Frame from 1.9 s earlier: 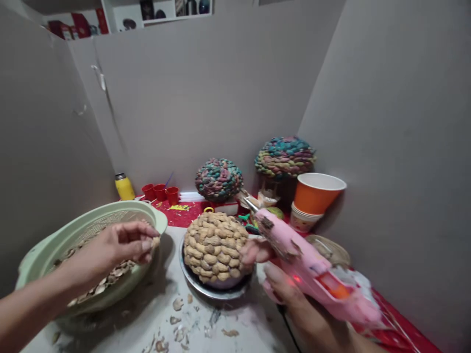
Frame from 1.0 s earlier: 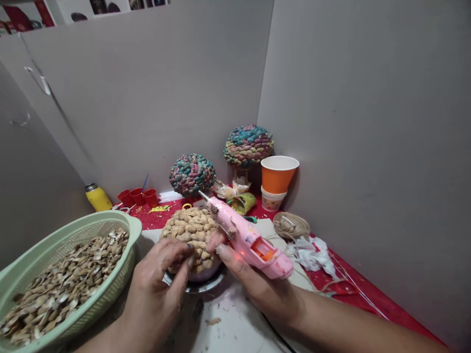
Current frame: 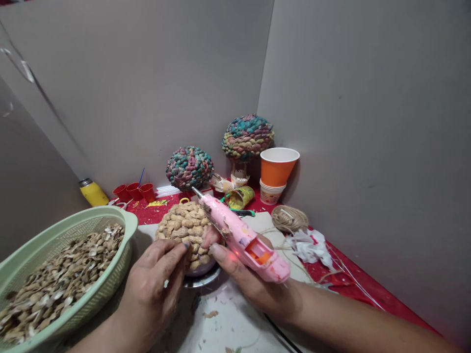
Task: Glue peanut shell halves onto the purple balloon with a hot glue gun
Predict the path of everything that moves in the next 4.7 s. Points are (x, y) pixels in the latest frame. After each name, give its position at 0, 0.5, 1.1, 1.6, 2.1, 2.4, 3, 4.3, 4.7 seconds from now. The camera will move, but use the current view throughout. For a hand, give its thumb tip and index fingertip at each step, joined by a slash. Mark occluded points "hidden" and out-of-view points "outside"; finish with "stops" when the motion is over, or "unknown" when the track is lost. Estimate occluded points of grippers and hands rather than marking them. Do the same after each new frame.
pink hot glue gun: (241, 236) (241, 238) (241, 240) (240, 240) (239, 242) (226, 259) (223, 262) (233, 252) (225, 267)
peanut shell half: hidden hidden hidden hidden hidden hidden hidden (193, 277) (196, 295)
left hand: (180, 261)/(191, 249) (177, 260)/(189, 251) (183, 260)/(186, 250) (185, 259)/(188, 255) (187, 261)/(192, 254) (183, 260)/(187, 256) (181, 259)/(184, 265) (192, 285)/(192, 285) (193, 295)/(194, 287)
right hand: (214, 249)/(208, 249) (214, 249)/(210, 250) (214, 251)/(208, 248) (214, 251)/(216, 256) (212, 253)/(209, 253) (205, 265)/(196, 253) (205, 260)/(189, 246) (195, 267)/(200, 266) (186, 287)/(199, 281)

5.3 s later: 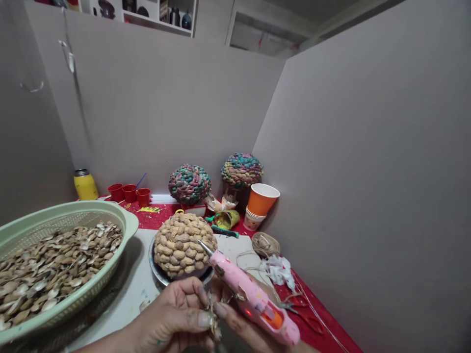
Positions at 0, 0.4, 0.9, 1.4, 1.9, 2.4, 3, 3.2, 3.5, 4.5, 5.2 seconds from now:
pink hot glue gun: (252, 280) (261, 290) (262, 318) (247, 326) (246, 323) (246, 321) (243, 318) stops
peanut shell half: (213, 320) (211, 315) (192, 270) (193, 269) (193, 272) (195, 273) (195, 274) (195, 274) (195, 273) (193, 271) (193, 268)
left hand: (212, 320)/(206, 306) (212, 318)/(204, 304) (195, 270)/(185, 260) (197, 275)/(185, 263) (197, 277)/(185, 264) (200, 278)/(186, 265) (198, 280)/(186, 265) (197, 278)/(185, 263) (197, 278)/(184, 262) (194, 273)/(181, 256) (193, 271)/(180, 255)

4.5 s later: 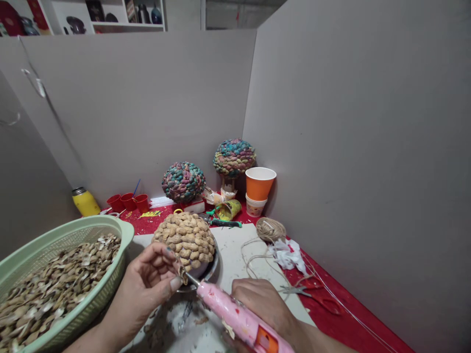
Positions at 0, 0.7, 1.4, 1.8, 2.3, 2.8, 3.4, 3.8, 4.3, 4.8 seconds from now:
pink hot glue gun: (238, 317) (237, 317) (236, 319) (236, 319) (237, 320) (236, 320) (235, 320) (256, 262) (239, 271) (235, 280)
peanut shell half: (182, 275) (180, 271) (178, 266) (176, 263) (181, 271) (178, 265) (176, 263) (155, 247) (168, 261) hidden
left hand: (181, 276)/(170, 261) (179, 275)/(168, 260) (177, 271)/(166, 254) (177, 269)/(166, 253) (185, 273)/(172, 258) (182, 270)/(168, 255) (177, 268)/(167, 253) (157, 254)/(145, 241) (170, 267)/(166, 267) (179, 264)/(182, 263)
right hand: (222, 326)/(245, 336) (223, 326)/(244, 334) (223, 331)/(241, 335) (221, 332)/(241, 333) (221, 327)/(240, 336) (222, 330)/(242, 335) (221, 329)/(242, 335) (239, 263)/(252, 274) (249, 276)/(247, 263) (196, 234)/(192, 231)

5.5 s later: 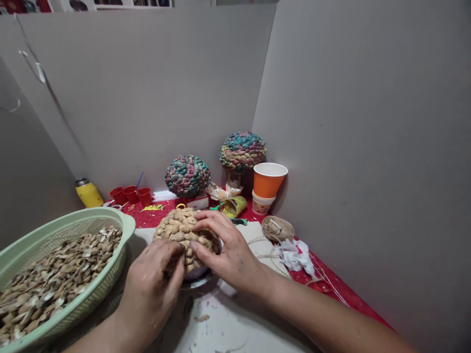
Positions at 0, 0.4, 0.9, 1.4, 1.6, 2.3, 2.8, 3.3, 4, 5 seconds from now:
left hand: (180, 257)/(185, 254) (173, 258)/(177, 250) (171, 261)/(176, 261) (172, 264)/(179, 258) (172, 263)/(179, 259) (174, 260)/(178, 255) (173, 260)/(178, 256) (175, 259)/(177, 258) (172, 259)/(174, 252) (178, 249)/(169, 222)
right hand: (195, 242)/(193, 234) (193, 244)/(193, 236) (192, 245)/(193, 238) (192, 247)/(192, 239) (191, 247)/(191, 240) (193, 245)/(191, 241) (193, 247)/(192, 241) (192, 246)/(192, 241) (196, 240)/(192, 236) (196, 237)/(190, 218)

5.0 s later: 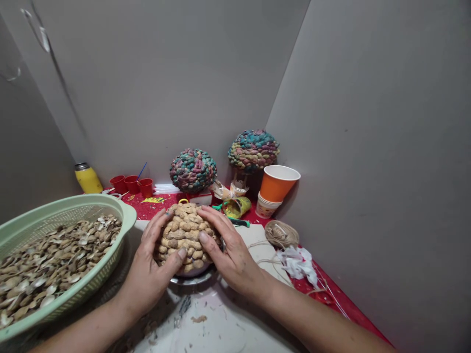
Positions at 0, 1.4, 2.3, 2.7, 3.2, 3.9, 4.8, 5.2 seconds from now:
left hand: (181, 246)/(172, 216) (182, 250)/(174, 218) (182, 250)/(176, 220) (176, 245)/(175, 220) (178, 235)/(177, 215) (182, 233)/(182, 215) (177, 235)/(171, 209) (186, 232)/(176, 207)
right hand: (202, 235)/(196, 214) (193, 245)/(197, 217) (195, 243)/(198, 217) (193, 243)/(198, 216) (205, 253)/(190, 251) (200, 254)/(183, 250) (212, 219)/(207, 201) (209, 221)/(201, 205)

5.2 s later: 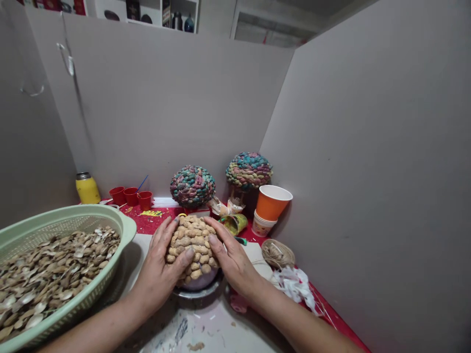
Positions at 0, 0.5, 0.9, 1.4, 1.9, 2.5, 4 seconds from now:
left hand: (188, 247)/(178, 221) (189, 248)/(180, 222) (186, 247)/(177, 222) (175, 239)/(168, 220) (167, 232)/(162, 218) (161, 233)/(165, 225) (153, 235)/(162, 230)
right hand: (210, 236)/(203, 220) (210, 237)/(202, 222) (210, 238)/(203, 222) (218, 230)/(207, 221) (221, 229)/(210, 219) (221, 226)/(212, 219) (219, 222)/(213, 231)

